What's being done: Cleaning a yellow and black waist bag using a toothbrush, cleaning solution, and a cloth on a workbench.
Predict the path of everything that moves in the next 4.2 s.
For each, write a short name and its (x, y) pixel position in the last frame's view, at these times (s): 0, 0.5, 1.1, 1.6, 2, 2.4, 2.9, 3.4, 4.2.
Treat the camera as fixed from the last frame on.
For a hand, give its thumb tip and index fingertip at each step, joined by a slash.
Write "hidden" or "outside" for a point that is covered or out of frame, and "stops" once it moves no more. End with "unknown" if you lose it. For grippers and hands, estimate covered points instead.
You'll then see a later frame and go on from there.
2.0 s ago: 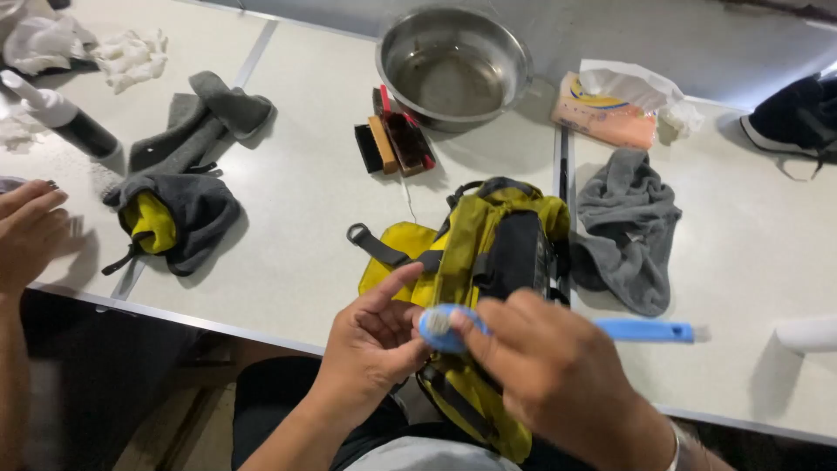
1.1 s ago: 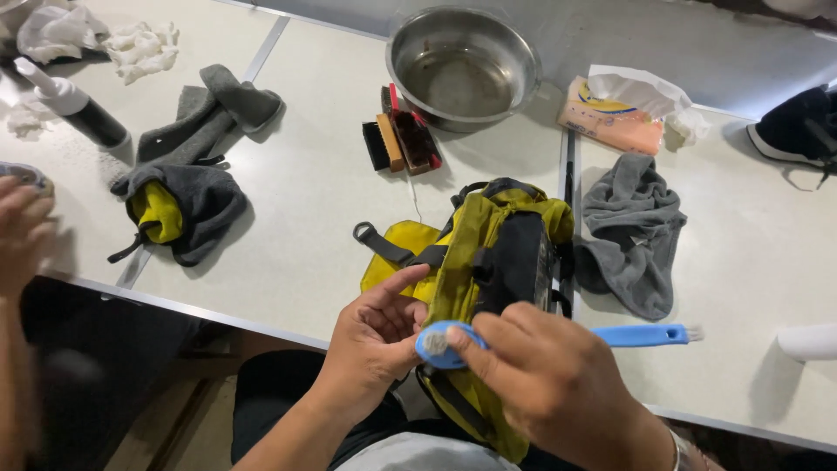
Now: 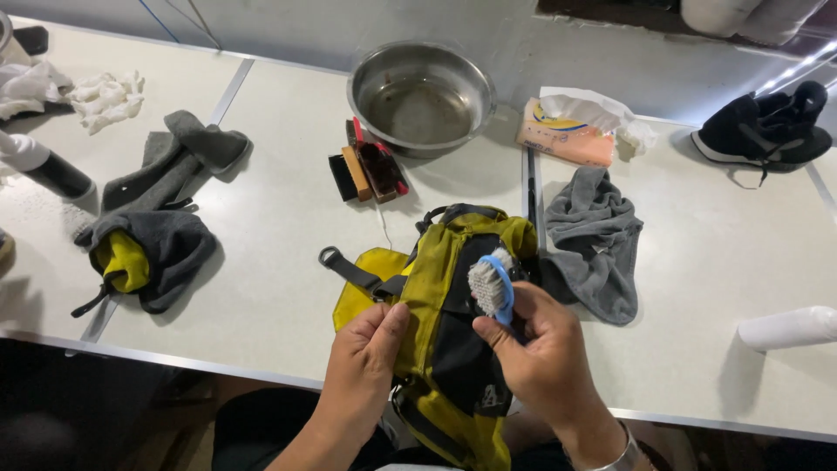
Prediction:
yellow and black waist bag: (458, 314) (463, 322) (464, 325) (455, 334) (464, 338) (471, 342) (470, 344) (467, 342) (469, 311)
blue long-handled brush: (507, 311) (529, 341) (552, 280) (534, 309) (571, 261) (586, 248) (555, 271) (537, 280) (684, 290)
left hand: (403, 306)/(397, 344) (427, 246)/(404, 285) (426, 270)/(414, 293) (418, 290)/(415, 319) (420, 291)/(415, 317) (427, 287)/(421, 315) (430, 283)/(429, 305) (425, 280)/(423, 297) (410, 244)/(416, 263)
right hand: (474, 321)/(480, 308) (499, 351)/(499, 323) (532, 300)/(533, 251) (491, 329)/(439, 297) (498, 289)/(459, 275) (534, 254)/(493, 234) (490, 282)/(459, 262) (469, 300)/(435, 283) (682, 286)/(692, 268)

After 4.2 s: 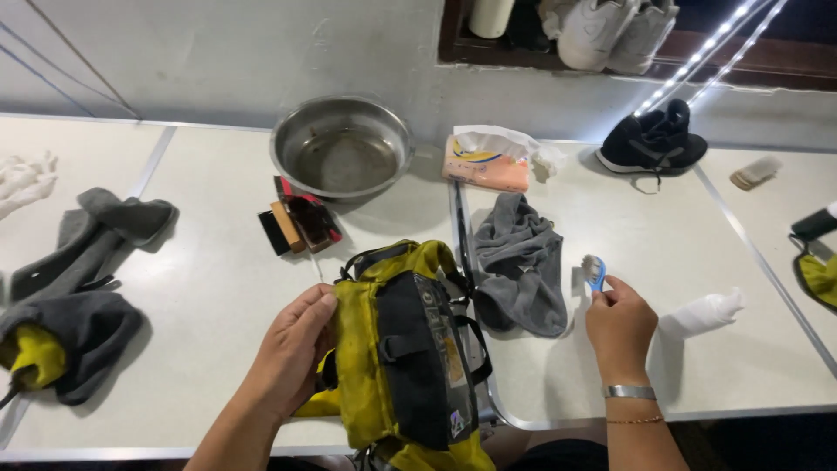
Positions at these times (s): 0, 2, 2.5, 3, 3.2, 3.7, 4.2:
blue long-handled brush: (602, 298) (600, 296) (600, 296) (600, 296) (600, 296) (603, 293) (574, 286)
left hand: (332, 296)/(340, 314) (244, 369)/(262, 361) (245, 374)/(262, 365) (225, 376)/(244, 356) (263, 380)/(285, 347) (314, 291)/(327, 289) (362, 258)/(358, 278)

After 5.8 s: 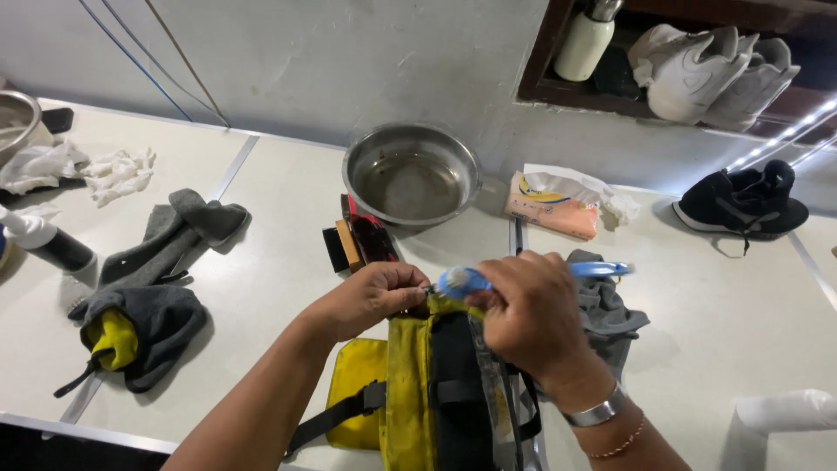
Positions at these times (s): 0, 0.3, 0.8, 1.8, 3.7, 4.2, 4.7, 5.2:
yellow and black waist bag: (445, 387) (441, 388) (438, 392) (434, 390) (328, 453) (277, 449) (308, 466) outside
blue long-handled brush: (530, 275) (511, 283) (511, 296) (689, 367) (728, 425) stops
left hand: (424, 292)/(427, 300) (425, 290)/(427, 298) (421, 297)/(429, 303) (386, 324)/(434, 313) unknown
right hand: (464, 293)/(484, 283) (456, 299)/(470, 295) (466, 296)/(470, 296) (688, 376)/(679, 363) outside/(559, 443) outside/(458, 458) outside outside

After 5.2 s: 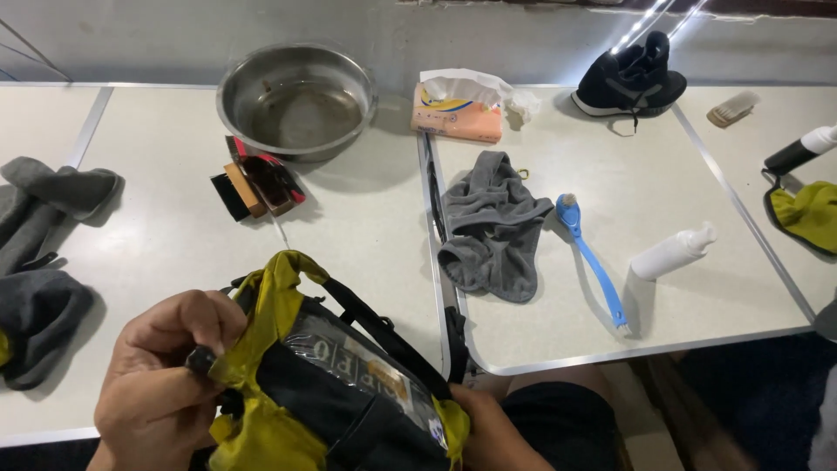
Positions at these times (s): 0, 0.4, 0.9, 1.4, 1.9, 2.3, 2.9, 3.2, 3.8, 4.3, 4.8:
yellow and black waist bag: (333, 399) (247, 388) (295, 391) (283, 387) (364, 340) (394, 306) (375, 312) (358, 324) (346, 328) (353, 320) (367, 313)
blue long-handled brush: (592, 262) (592, 262) (592, 262) (592, 262) (592, 262) (592, 262) (469, 232) (318, 276) (278, 252) (302, 239) (306, 222)
left hand: (214, 391)/(195, 360) (30, 363)/(45, 369) (112, 418)/(130, 392) (73, 398)/(98, 386) (221, 385)/(203, 365) (294, 347)/(280, 319) (285, 338)/(284, 351) (274, 328)/(275, 350) (268, 336)/(278, 350) (267, 333)/(276, 351) (275, 329)/(279, 346)
right hand: (431, 421)/(418, 410) outside/(426, 450) (440, 400)/(449, 383) (451, 459)/(468, 439) (527, 229)/(526, 197) (568, 238)/(599, 213) (474, 248)/(463, 232) (306, 302)/(311, 277) (282, 306)/(290, 300) (301, 275)/(299, 269) (291, 271)/(299, 269)

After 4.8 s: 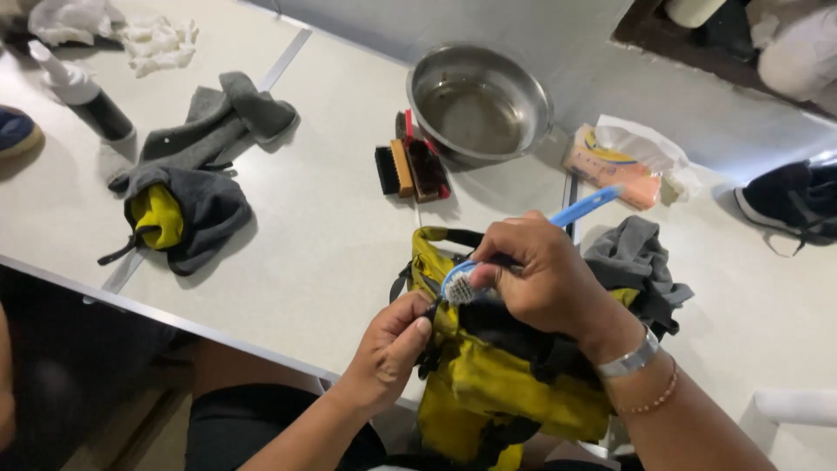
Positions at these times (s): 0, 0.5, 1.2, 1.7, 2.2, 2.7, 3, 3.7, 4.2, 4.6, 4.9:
yellow and black waist bag: (521, 340) (521, 352) (538, 356) (535, 351) (531, 356) (533, 345) (535, 347) (531, 341) (532, 341) (527, 348) (526, 346)
blue long-handled brush: (530, 241) (527, 246) (540, 258) (524, 275) (511, 282) (531, 257) (536, 251) (611, 223) (584, 300) (572, 307) (549, 310)
left hand: (427, 318)/(421, 334) (427, 335)/(424, 349) (440, 341)/(438, 350) (443, 346)/(448, 339) (443, 354)/(427, 352) (443, 330)/(422, 332) (444, 337)/(424, 337) (437, 338)/(418, 339) (437, 308)/(422, 324) (445, 322)/(451, 326) (441, 332)/(440, 342)
right hand: (471, 273)/(486, 277) (480, 272)/(487, 269) (498, 280)/(506, 284) (490, 298)/(492, 305) (482, 310)/(487, 323) (483, 276)/(494, 286) (485, 283)/(496, 292) (558, 212)/(558, 205) (557, 313)/(545, 303) (548, 321)/(525, 299) (520, 300)/(509, 298)

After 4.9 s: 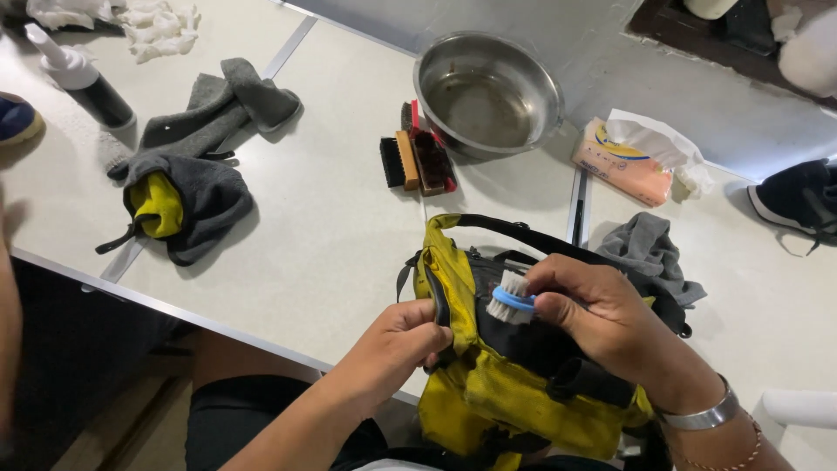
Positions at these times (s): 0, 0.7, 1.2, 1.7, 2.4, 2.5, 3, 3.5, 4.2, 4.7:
yellow and black waist bag: (536, 348) (534, 355) (541, 360) (536, 357) (532, 366) (536, 349) (538, 353) (546, 356) (556, 358) (574, 363)
blue long-handled brush: (562, 311) (530, 245) (500, 271) (512, 223) (586, 194) (606, 214) (731, 340) (693, 450) outside outside
left hand: (448, 332)/(447, 342) (443, 324)/(447, 342) (448, 328)/(457, 352) (441, 330)/(435, 346) (436, 341)/(450, 348) (438, 321)/(447, 330) (434, 345)/(426, 373) (468, 401)/(469, 378) (457, 401)/(471, 375) (568, 395)/(602, 401)
right hand: (531, 300)/(519, 298) (484, 293)/(487, 300) (467, 339)/(478, 351) (489, 266)/(495, 290) (514, 251)/(543, 264) (532, 250)/(544, 255) (705, 329)/(722, 310) (694, 418)/(698, 399) (681, 442)/(674, 411) outside/(643, 450)

